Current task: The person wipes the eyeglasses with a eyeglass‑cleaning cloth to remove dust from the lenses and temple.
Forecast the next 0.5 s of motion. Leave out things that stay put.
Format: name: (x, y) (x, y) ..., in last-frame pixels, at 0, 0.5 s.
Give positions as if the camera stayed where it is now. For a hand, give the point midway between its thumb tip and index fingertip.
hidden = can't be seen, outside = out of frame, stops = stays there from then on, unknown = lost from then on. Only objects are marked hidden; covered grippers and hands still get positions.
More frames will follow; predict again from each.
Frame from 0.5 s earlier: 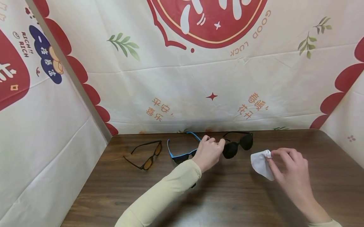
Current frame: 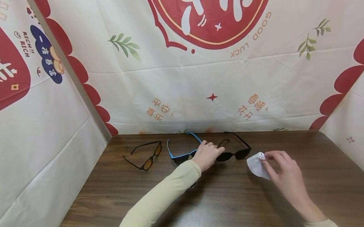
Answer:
white cleaning cloth: (258, 166) (233, 168)
right hand: (269, 161) (238, 162)

